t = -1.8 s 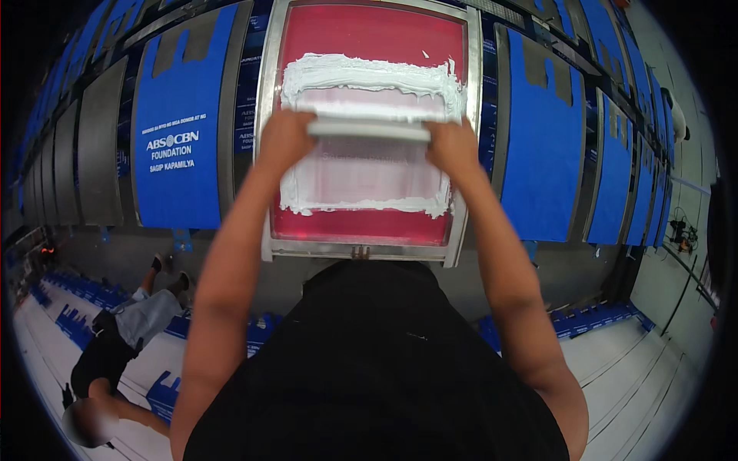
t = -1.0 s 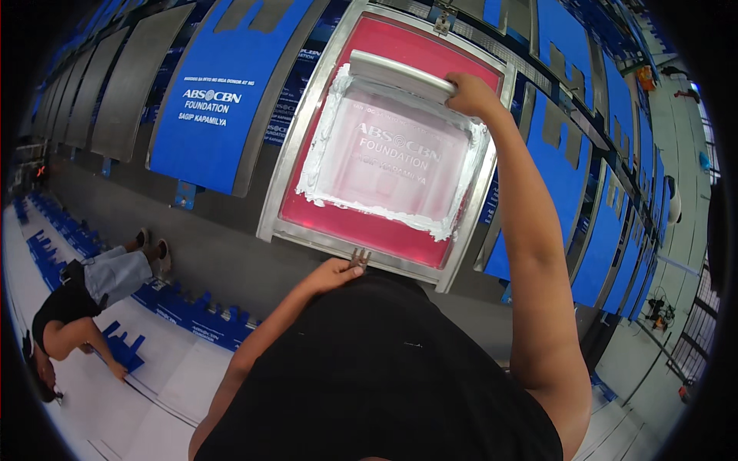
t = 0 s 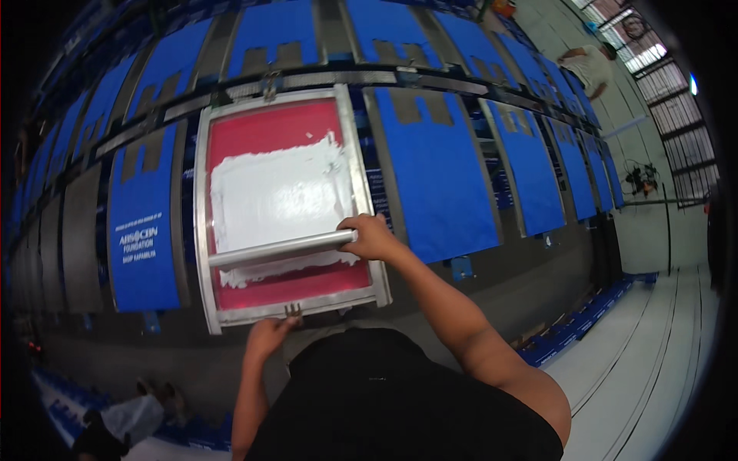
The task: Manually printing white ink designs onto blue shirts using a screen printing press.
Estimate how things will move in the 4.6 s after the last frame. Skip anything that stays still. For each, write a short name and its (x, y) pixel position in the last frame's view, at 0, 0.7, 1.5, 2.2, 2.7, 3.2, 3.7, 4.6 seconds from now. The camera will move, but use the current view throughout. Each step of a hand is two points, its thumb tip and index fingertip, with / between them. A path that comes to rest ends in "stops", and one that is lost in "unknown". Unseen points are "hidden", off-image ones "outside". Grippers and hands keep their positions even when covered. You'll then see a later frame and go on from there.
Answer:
metal-handled squeegee: (284, 250) (364, 217) (453, 204) (452, 202) (453, 207) (461, 181) (471, 242) (464, 236)
aluminum printing screen with red mesh: (286, 202) (351, 194) (443, 188) (448, 193) (446, 189) (452, 183) stops
left hand: (288, 318)/(281, 327) (262, 265)/(252, 258) (383, 240)/(368, 236) (384, 230)/(368, 226) (387, 230)/(369, 224) (427, 187)/(426, 178) (436, 258)/(437, 245) (423, 253)/(426, 237)
right hand: (348, 250)/(345, 231) (427, 216)/(424, 206) (499, 202)/(495, 194) (497, 203)/(493, 195) (497, 207)/(492, 199) (499, 184)/(489, 175) (505, 236)/(497, 227) (502, 231)/(491, 223)

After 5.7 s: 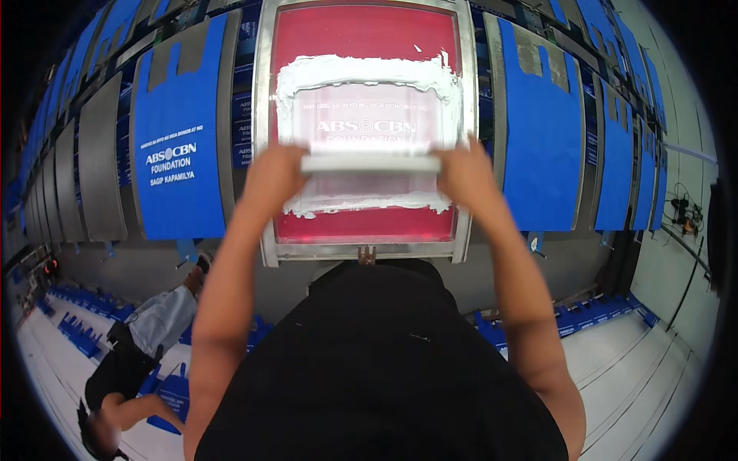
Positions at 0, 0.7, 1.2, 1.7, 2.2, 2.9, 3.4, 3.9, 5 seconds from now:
metal-handled squeegee: (370, 165) (372, 219) (352, 55) (344, 47) (355, 172) (368, 171) (466, 178) (540, 170) (534, 171)
aluminum printing screen with red mesh: (367, 122) (367, 122) (367, 122) (362, 121) (362, 123) (368, 123) (454, 136) (525, 136) (522, 146)
left hand: (305, 179)/(304, 156) (305, 217)/(312, 204) (291, 59)/(270, 36) (372, 266)/(372, 274) (373, 268)/(373, 279) (245, 201)/(238, 196) (332, 193)/(320, 179) (453, 179)/(437, 166) (462, 176)/(444, 164)
right hand: (450, 176)/(433, 159) (441, 217)/(427, 199) (443, 62)/(423, 47) (412, 53)/(394, 37) (416, 178)/(397, 161) (444, 185)/(450, 167) (533, 198)/(530, 183) (579, 192)/(580, 178) (578, 189)/(575, 175)

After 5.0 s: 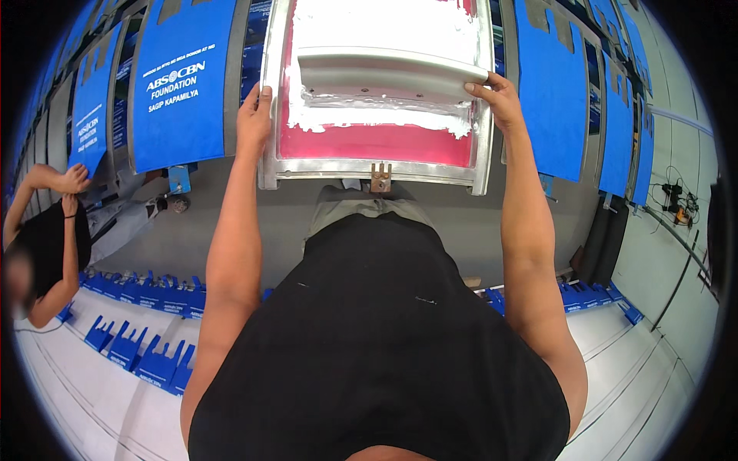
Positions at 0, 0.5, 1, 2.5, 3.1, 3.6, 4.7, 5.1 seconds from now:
metal-handled squeegee: (390, 71) (389, 74) (394, 97) (382, 96) (383, 121) (384, 69) (385, 8) outside
left hand: (268, 88)/(263, 84) (268, 89)/(261, 84) (326, 97)/(323, 86) (310, 109)/(315, 88) (312, 119)/(321, 98) (322, 75)/(319, 57) (330, 19)/(325, 7) (369, 188)/(352, 200)
right hand: (466, 87)/(467, 74) (466, 89)/(465, 77) (471, 119)/(456, 104) (460, 106)/(448, 94) (459, 123)/(442, 105) (460, 86)/(444, 70) (450, 28)/(438, 17) (452, 4)/outside

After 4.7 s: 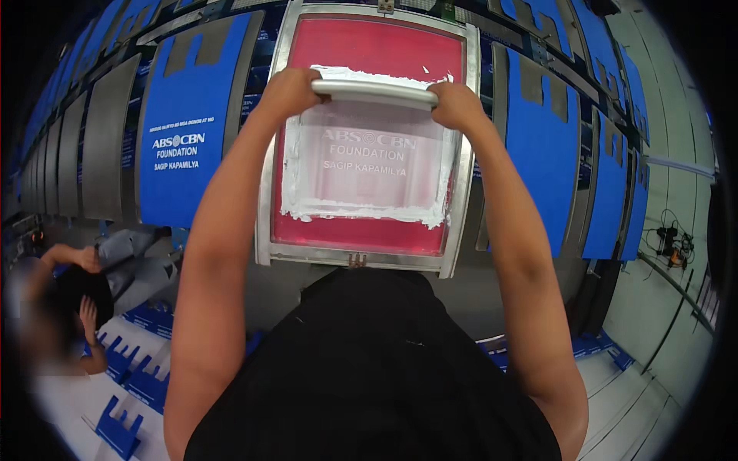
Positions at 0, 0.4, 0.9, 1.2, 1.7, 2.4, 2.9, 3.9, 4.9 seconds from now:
metal-handled squeegee: (375, 93) (370, 70) (358, 90) (364, 233) (363, 124) (376, 116) (378, 113) (375, 113) (367, 233)
left hand: (321, 105)/(317, 90) (348, 275)/(334, 281) (364, 280)/(362, 293) (365, 272)/(362, 286) (355, 264)/(353, 277) (352, 281)/(341, 274) (328, 104)/(325, 78) (322, 114)/(315, 106) (308, 237)/(314, 222)
right hand: (440, 115)/(429, 101) (445, 86)/(432, 72) (421, 109)/(404, 89) (407, 242)/(392, 225) (430, 144)/(416, 128) (413, 128)/(407, 116) (439, 126)/(432, 113) (439, 128)/(431, 110) (432, 241)/(419, 223)

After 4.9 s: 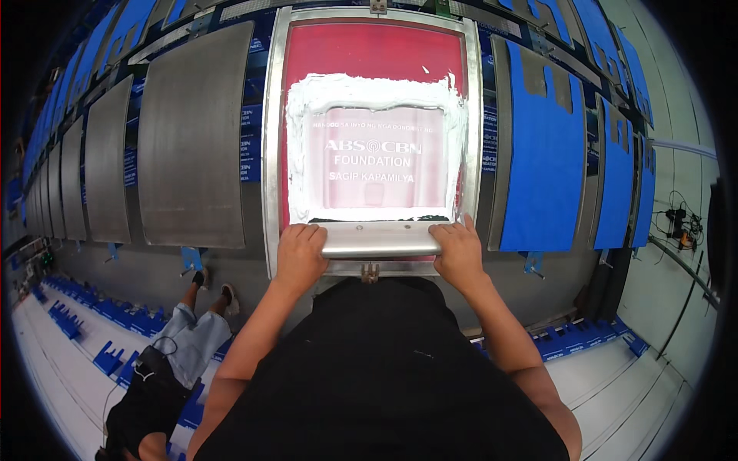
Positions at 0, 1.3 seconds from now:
metal-handled squeegee: (379, 241) (365, 81)
left hand: (319, 248)/(325, 233) (380, 286)/(377, 301)
right hand: (446, 245)/(432, 227) (432, 95)/(412, 74)

